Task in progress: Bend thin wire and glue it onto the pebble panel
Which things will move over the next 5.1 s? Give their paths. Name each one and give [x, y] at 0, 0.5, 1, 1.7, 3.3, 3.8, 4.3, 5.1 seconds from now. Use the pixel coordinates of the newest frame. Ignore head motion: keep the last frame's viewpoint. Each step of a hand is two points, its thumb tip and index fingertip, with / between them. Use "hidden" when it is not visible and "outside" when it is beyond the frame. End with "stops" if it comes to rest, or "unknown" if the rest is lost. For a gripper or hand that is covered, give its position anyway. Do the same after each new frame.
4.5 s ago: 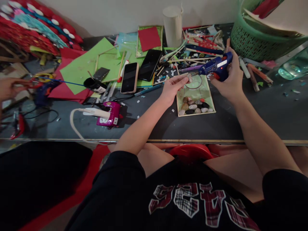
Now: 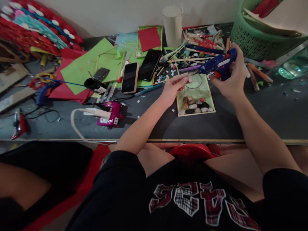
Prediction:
blue hot glue gun: [220, 64] [220, 64] [221, 63] [218, 65] [217, 66] [239, 53] [233, 60] [226, 67]
small pale pebble: [190, 78] [191, 80] [190, 78] [189, 78] [187, 75] [189, 78] [193, 83] [180, 68]
left hand: [189, 76]/[190, 77] [190, 76]/[191, 79] [190, 76]/[190, 78] [189, 75]/[190, 77] [186, 73]/[186, 74] [188, 74]/[187, 75] [194, 77]/[191, 80] [177, 68]/[182, 71]
right hand: [208, 76]/[229, 44] [208, 78]/[230, 45] [209, 77]/[231, 44] [208, 78]/[227, 46] [204, 81]/[222, 49] [224, 68]/[255, 40] unknown

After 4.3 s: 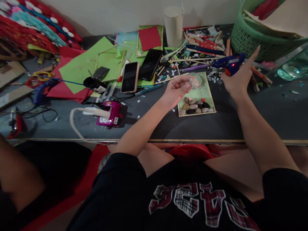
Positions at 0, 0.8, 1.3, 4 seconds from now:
blue hot glue gun: [234, 61] [226, 68] [227, 68] [233, 72]
small pale pebble: [194, 83] [181, 68] [184, 70] hidden
left hand: [195, 77]/[192, 80] [178, 68]/[182, 71] [184, 71]/[184, 70] [194, 84]/[191, 80]

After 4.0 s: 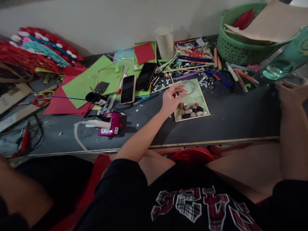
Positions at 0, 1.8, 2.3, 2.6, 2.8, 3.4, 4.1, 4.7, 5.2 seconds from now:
blue hot glue gun: [221, 77] [221, 77] [221, 77] [221, 77] [221, 77] [221, 77] [219, 75] [226, 66] [225, 69]
thin wire ring: [188, 87] [188, 87] [188, 87] [188, 87] [188, 87] [187, 87] [183, 81] [182, 80] [182, 78]
left hand: [187, 90]/[184, 87] [178, 84]/[176, 82] [178, 85]/[177, 83] [176, 84]/[176, 83] [174, 83]/[174, 83] [179, 94]/[184, 91] [178, 87]/[180, 89] stops

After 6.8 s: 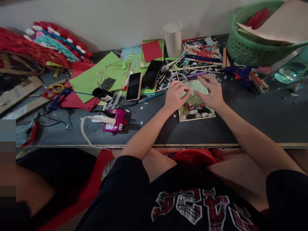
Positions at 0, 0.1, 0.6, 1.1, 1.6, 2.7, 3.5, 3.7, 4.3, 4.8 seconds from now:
thin wire ring: [179, 79] [179, 80] [179, 79] [179, 80] [179, 79] [167, 77] stops
left hand: [191, 89]/[189, 92] [191, 90]/[189, 92] [192, 92]/[193, 91] [182, 85]/[182, 79] [179, 86]/[178, 88] [184, 74]/[182, 75] [183, 78]/[184, 75] [183, 79]/[184, 76] [179, 81]/[183, 73] [181, 80]/[181, 74]
right hand: [195, 90]/[194, 81] [196, 89]/[196, 80] [196, 91]/[196, 92] [206, 84]/[205, 85] [204, 85]/[204, 85] [201, 87]/[200, 84] [200, 88]/[199, 84] stops

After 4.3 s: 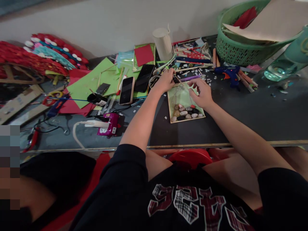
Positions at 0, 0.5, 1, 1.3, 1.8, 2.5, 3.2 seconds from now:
left hand: [172, 83]/[176, 75] [173, 82]/[174, 76] [172, 82]/[175, 76] [167, 76]/[169, 76] [171, 73]/[168, 73] [182, 94]/[179, 90] [181, 92]/[180, 92]
right hand: [189, 90]/[187, 87] [189, 89]/[187, 87] [187, 88]/[187, 87] [187, 89]/[187, 87] [188, 88]/[188, 87] [182, 96]/[184, 83] [184, 93]/[186, 80]

